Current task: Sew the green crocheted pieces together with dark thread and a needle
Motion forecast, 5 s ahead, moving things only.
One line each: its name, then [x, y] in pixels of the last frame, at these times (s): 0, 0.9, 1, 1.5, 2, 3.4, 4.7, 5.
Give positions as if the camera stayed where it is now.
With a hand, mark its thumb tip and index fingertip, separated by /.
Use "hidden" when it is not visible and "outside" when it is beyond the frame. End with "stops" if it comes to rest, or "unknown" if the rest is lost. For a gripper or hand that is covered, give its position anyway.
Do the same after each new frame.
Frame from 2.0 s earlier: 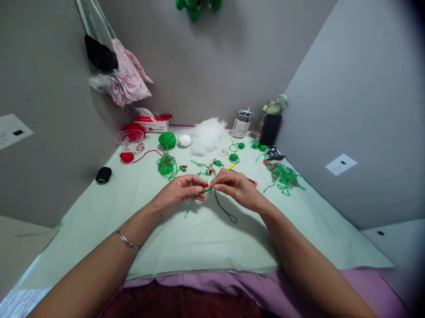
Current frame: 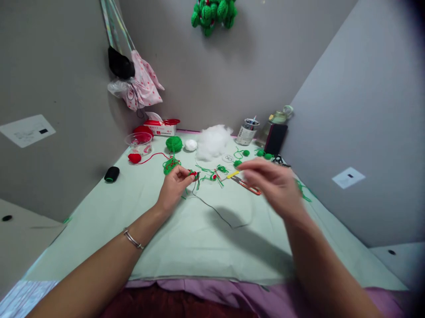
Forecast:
small green and red crocheted piece: [195, 176] [197, 177] [198, 176] [201, 178] [202, 179] [204, 185] hidden [169, 186]
orange thread snips: [247, 185] [247, 185] [247, 185] [244, 182] [243, 180] [212, 186] [260, 183] [260, 183]
left hand: [197, 175]/[189, 176] [198, 176]/[190, 176] [200, 176]/[192, 176] [202, 179]/[198, 176] [202, 180]/[199, 179] [206, 185]/[201, 185] [197, 185]/[198, 187] [203, 186]/[205, 187]

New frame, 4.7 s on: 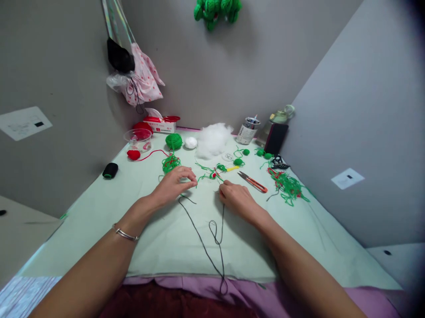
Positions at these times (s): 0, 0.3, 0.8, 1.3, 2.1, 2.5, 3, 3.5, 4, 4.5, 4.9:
needle with dark thread: [215, 238] [215, 236] [220, 230] [221, 230] [217, 230] stops
left hand: [196, 182]/[197, 185] [202, 184]/[204, 185] [210, 175]/[214, 176] [212, 179]/[210, 179] [209, 174]/[207, 173] [209, 176]/[208, 174] [209, 176]/[208, 174] [209, 176]/[207, 175] [212, 179]/[210, 179] [213, 180]/[212, 180] [215, 184]/[211, 184]
right hand: [222, 193]/[222, 197] [225, 190]/[223, 192] [229, 169]/[228, 169] [217, 180]/[223, 182] [217, 183]/[212, 185] [218, 185]/[213, 188] [218, 184]/[213, 186] [218, 185]/[212, 188] [217, 185]/[212, 188] [215, 183]/[214, 188] [215, 184]/[215, 183]

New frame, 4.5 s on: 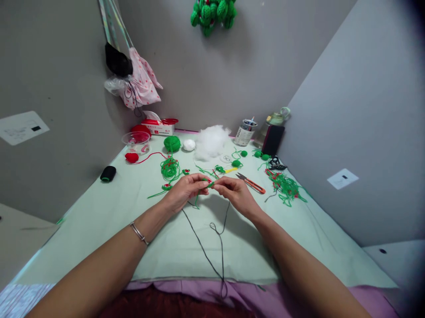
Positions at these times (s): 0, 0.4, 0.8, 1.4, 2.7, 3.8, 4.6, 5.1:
small green and red crocheted piece: [210, 185] [210, 186] [213, 193] [208, 189] [209, 191] [208, 190] [203, 179] [205, 180]
needle with dark thread: [216, 232] [217, 231] [217, 231] [232, 188] [217, 191] [240, 172] [230, 197] [215, 195]
left hand: [212, 182]/[211, 183] [214, 186]/[210, 186] [213, 196]/[210, 193] [210, 189]/[207, 187] [211, 190]/[208, 190] [211, 189]/[207, 189] [206, 179]/[203, 179] [209, 181]/[205, 179]
right hand: [213, 186]/[213, 190] [213, 187]/[213, 185] [218, 183]/[219, 187] [267, 157]/[268, 156] [220, 185]/[221, 190] [257, 159]/[258, 162] [245, 197]/[240, 204] [222, 184]/[221, 188]

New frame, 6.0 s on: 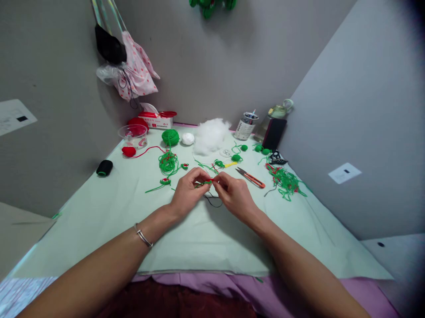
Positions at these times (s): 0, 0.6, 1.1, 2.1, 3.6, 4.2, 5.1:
needle with dark thread: [214, 199] [212, 197] [233, 176] hidden [229, 181] [227, 183] [220, 190]
right hand: [215, 183]/[214, 187] [218, 174]/[217, 182] [281, 144]/[288, 160] unknown

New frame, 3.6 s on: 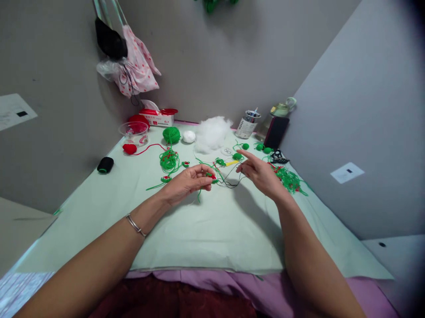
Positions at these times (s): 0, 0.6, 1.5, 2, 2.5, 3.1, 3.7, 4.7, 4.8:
needle with dark thread: [230, 179] [228, 182] [221, 188] stops
right hand: [243, 166]/[234, 157] [233, 174]/[232, 172] [226, 182]/[226, 185] [228, 178]/[226, 182] [227, 180]/[226, 183] [225, 179]/[224, 182] [227, 178]/[227, 182] [225, 178]/[220, 180] [226, 178]/[220, 180]

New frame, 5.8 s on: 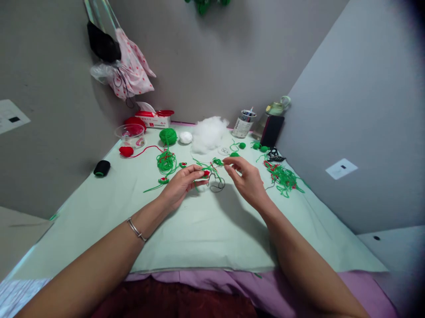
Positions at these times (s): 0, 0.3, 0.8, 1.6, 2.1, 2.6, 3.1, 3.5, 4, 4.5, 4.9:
small green and red crocheted piece: [206, 172] [197, 165] [186, 158] [202, 178] [195, 169] [203, 174] [194, 169] [188, 164] [198, 166] [206, 175] [206, 176]
needle with dark thread: [216, 182] [208, 178] [216, 178] [207, 183] [248, 160] [208, 179] [267, 174] [301, 173] [218, 190] [214, 192] [213, 192]
left hand: [206, 171]/[205, 172] [195, 162]/[195, 163] [185, 154]/[184, 157] [212, 180]/[208, 182] [198, 168]/[194, 169] [206, 171]/[201, 173] [198, 169]/[193, 170] [191, 163]/[187, 163] [198, 165]/[196, 163] [207, 174]/[203, 172] [208, 177]/[205, 174]
right hand: [225, 167]/[222, 163] [210, 191]/[204, 190] [233, 168]/[229, 165] [211, 180]/[208, 182] [305, 140]/[308, 150] [208, 177]/[209, 178] [286, 159]/[293, 172] [349, 161]/[363, 183] [226, 172]/[223, 174] [215, 180]/[214, 185] [215, 182]/[215, 187]

